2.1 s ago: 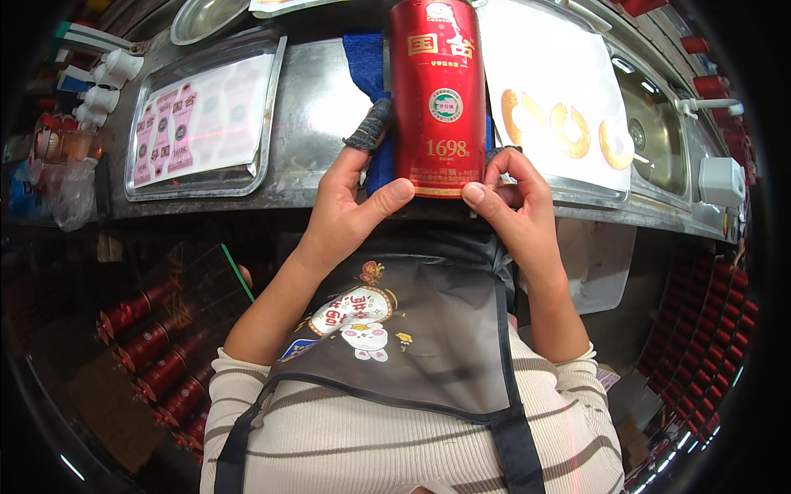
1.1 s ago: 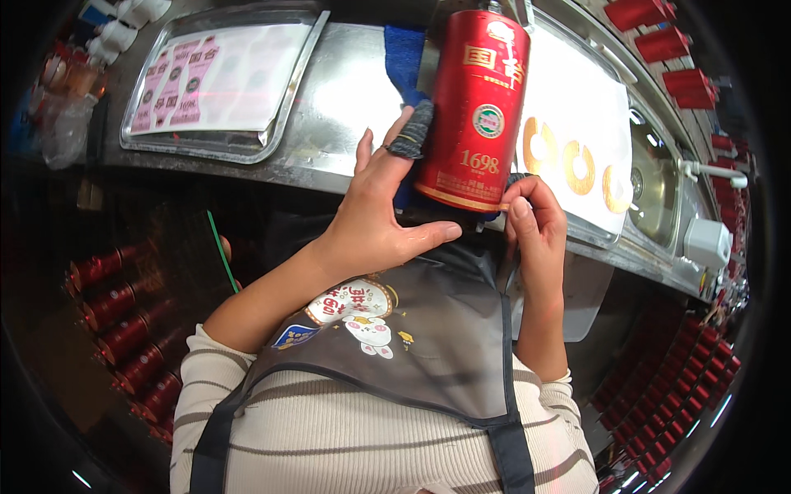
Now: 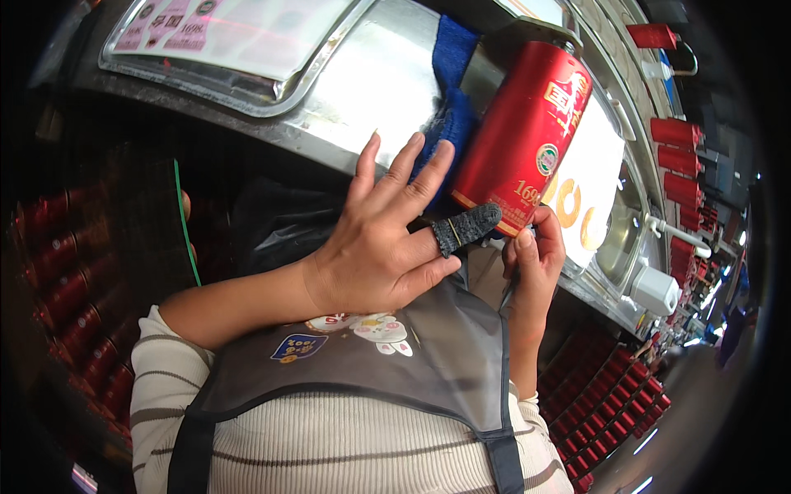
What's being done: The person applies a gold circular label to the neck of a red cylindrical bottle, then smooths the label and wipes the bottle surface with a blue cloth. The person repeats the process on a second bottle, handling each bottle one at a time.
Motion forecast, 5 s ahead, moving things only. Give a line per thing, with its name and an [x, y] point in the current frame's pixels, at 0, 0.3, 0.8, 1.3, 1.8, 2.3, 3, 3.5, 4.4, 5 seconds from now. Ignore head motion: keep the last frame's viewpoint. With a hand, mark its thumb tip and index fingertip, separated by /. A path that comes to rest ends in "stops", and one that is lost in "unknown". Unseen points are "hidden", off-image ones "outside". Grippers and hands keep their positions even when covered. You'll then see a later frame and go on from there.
red bottle with gold lettering: [524, 138] [525, 135] [519, 132] [515, 127] [512, 130] [510, 128] [510, 125] [505, 128] [512, 129] [518, 128]
thin gold strip: [497, 224] [497, 218] [486, 213] [481, 215] [475, 216] stops
left hand: [446, 263]/[436, 233] [426, 247]/[419, 209] [427, 249]/[458, 198] [475, 247]/[481, 226] [429, 226]/[448, 173] [407, 220]/[451, 192] [463, 216]/[513, 167] [402, 222]/[428, 192] [429, 218]/[455, 174] [466, 232]/[482, 227]
right hand: [518, 228]/[523, 225] [520, 224]/[524, 224] [507, 217]/[514, 223] [504, 221]/[505, 216] [509, 239]/[513, 244] [510, 234]/[513, 242] [500, 228]/[499, 230] [515, 238]/[514, 243] [507, 229]/[505, 233] [508, 230]/[506, 233]

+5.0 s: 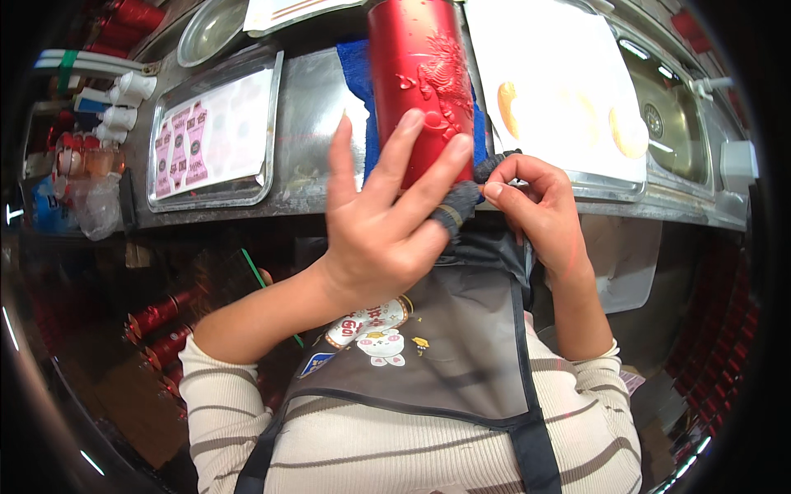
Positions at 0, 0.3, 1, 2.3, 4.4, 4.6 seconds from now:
red bottle with gold lettering: [423, 93] [411, 96] [416, 97] [418, 103] [400, 88] [396, 87]
small blue scraper: [526, 259] hidden hidden [482, 271] [487, 255] [493, 260]
left hand: [433, 214]/[434, 202] [425, 201]/[411, 138] [401, 227]/[403, 194] [403, 230]/[398, 192] [430, 222]/[428, 202] [417, 217]/[421, 202]
right hand: [486, 189]/[489, 193] [477, 189]/[481, 194] [486, 182]/[493, 191] [440, 194]/[480, 178] [481, 184]/[472, 167] [493, 193]/[488, 174]

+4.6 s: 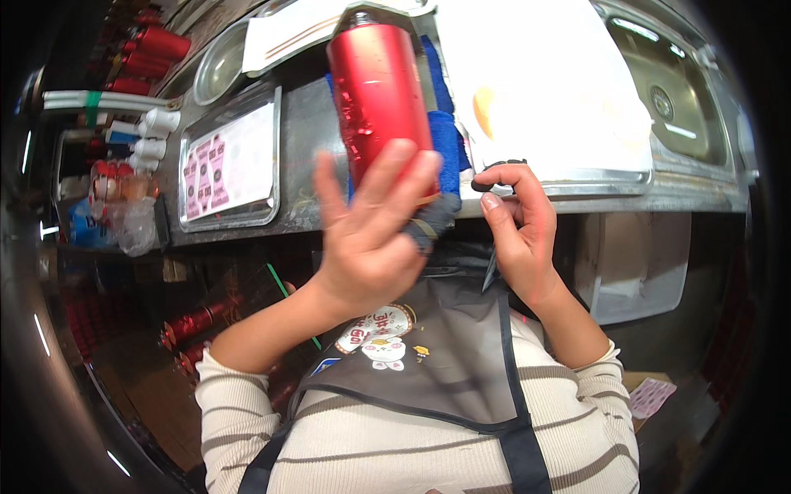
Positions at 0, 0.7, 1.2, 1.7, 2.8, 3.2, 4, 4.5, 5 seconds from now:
red bottle with gold lettering: [381, 109] [388, 120] [367, 120] [404, 111] [329, 276] [299, 463] [343, 491] [192, 340] hidden
thin gold strip: [426, 199] [414, 209] [419, 202] [452, 195] hidden hidden hidden hidden hidden
left hand: [413, 230]/[414, 215] [423, 208]/[367, 148] [409, 209]/[362, 144] [368, 185]/[348, 138] [264, 174]/[270, 165] [296, 474]/[304, 478] outside [242, 322]/[236, 319] outside
right hand: [488, 201]/[480, 182] [464, 240]/[458, 223] [470, 233]/[460, 219] [438, 235]/[425, 229] [476, 247]/[434, 160] [356, 250]/[271, 239] [411, 182]/[345, 171] [534, 238]/[517, 175] [632, 160]/[634, 120]

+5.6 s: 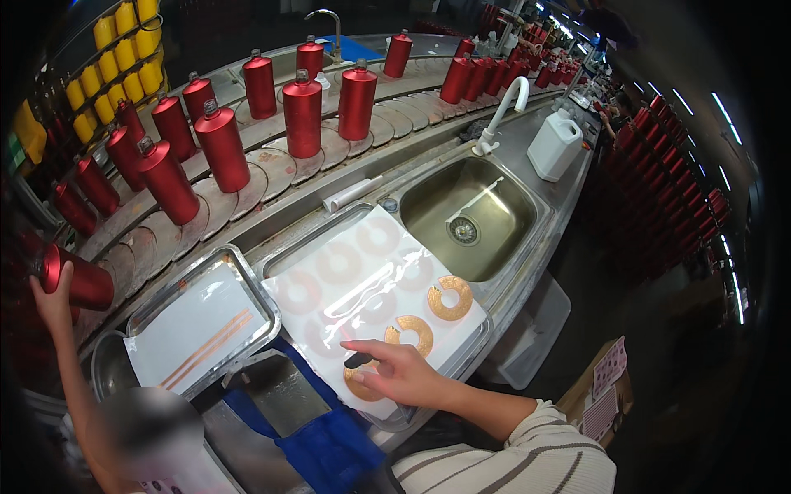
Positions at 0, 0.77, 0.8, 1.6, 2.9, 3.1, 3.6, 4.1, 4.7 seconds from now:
plain red bottle: [77, 279] outside outside outside [159, 487] [159, 484] [152, 487] [164, 475] [171, 477]
gold ring label: [367, 379] [367, 379] [367, 379] [322, 387] [339, 304] [339, 300] [308, 272] [303, 231] [247, 425]
small blue scraper: hidden hidden hidden [364, 453] [379, 289] [411, 263] [346, 265] [343, 243] outside
left hand: [62, 267]/[39, 267] outside outside outside/[166, 470] outside/[133, 448] [228, 493]/[144, 464] outside/[128, 446] [213, 481]/[143, 452] outside
right hand: [360, 377]/[346, 344] outside/[194, 460] outside/[183, 448] [301, 433]/[283, 399] [336, 295]/[339, 253] [364, 266]/[376, 223] [309, 277]/[302, 235] [309, 234]/[312, 231] [224, 473]/[214, 438]

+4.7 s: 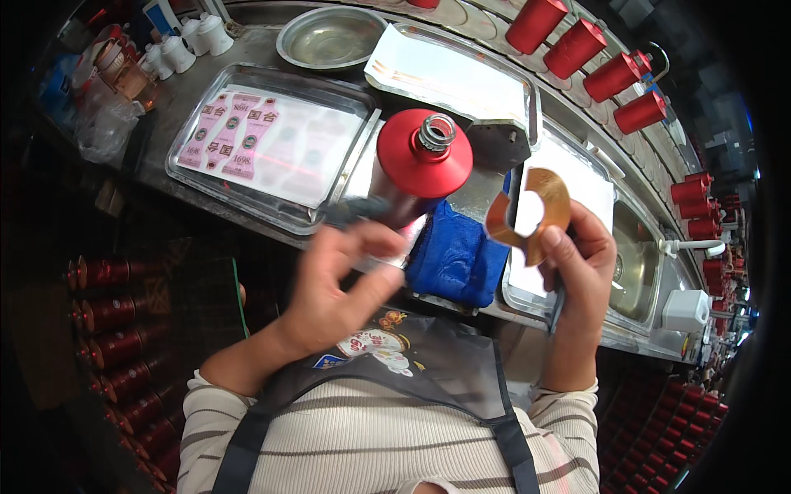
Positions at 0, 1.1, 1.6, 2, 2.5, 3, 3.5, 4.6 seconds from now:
plain red bottle: [420, 167] [434, 172] [443, 173] [441, 177] [443, 175] [441, 173] [433, 174] [433, 174]
gold ring label: [529, 215] [455, 191] [457, 183] [454, 188] [453, 186] [452, 182] [438, 182] [438, 182]
small blue scraper: [556, 306] hidden hidden hidden hidden [480, 259] hidden hidden
left hand: [395, 280]/[385, 227] [419, 170]/[417, 127] [419, 186]/[407, 132] [417, 196]/[406, 134] [419, 187]/[407, 133] [417, 186]/[407, 132] [420, 196]/[404, 132] [422, 200]/[404, 132]
right hand: [546, 230]/[538, 198] [478, 155]/[491, 126] [500, 164]/[501, 126] [469, 195]/[498, 124] [472, 179]/[489, 123] [455, 193]/[489, 124] [463, 184]/[479, 122] [456, 193]/[481, 120]

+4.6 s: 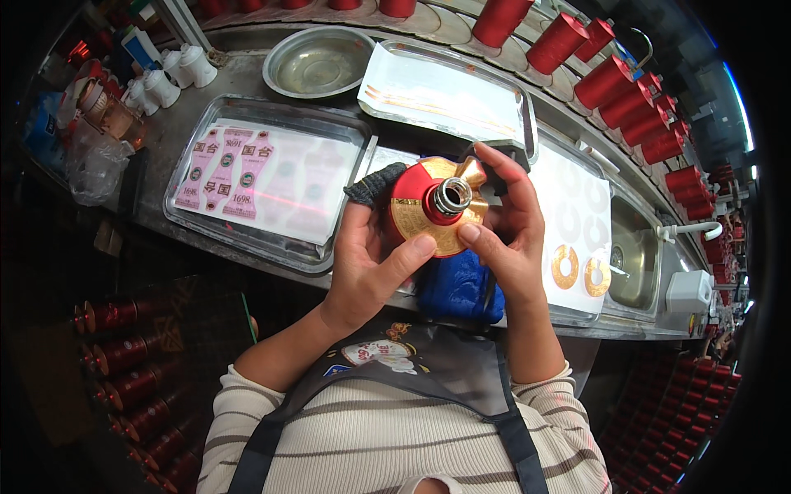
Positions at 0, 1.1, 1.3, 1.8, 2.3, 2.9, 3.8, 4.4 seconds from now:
plain red bottle: [438, 210] [436, 210] [437, 208] [435, 209] [440, 209] [425, 206] [428, 219] [424, 219]
gold ring label: [440, 209] [439, 208] [439, 207] [438, 208] [444, 209] [429, 201] [429, 214] [424, 215]
small blue scraper: hidden [490, 288] [489, 285] [487, 285] [482, 288] [481, 284] [490, 271] [484, 283]
left hand: [429, 238]/[405, 168] [409, 215]/[403, 168] [409, 215]/[404, 168] [411, 216]/[404, 168] [393, 248]/[389, 181] [440, 269]/[429, 237] [439, 262]/[421, 157] [448, 260]/[404, 176]
right hand: [461, 227]/[479, 148] [470, 219]/[476, 151] [470, 218]/[477, 150] [461, 228]/[478, 150] [462, 229]/[480, 149] [459, 216]/[469, 142] [461, 203]/[464, 137] [451, 214]/[459, 145]

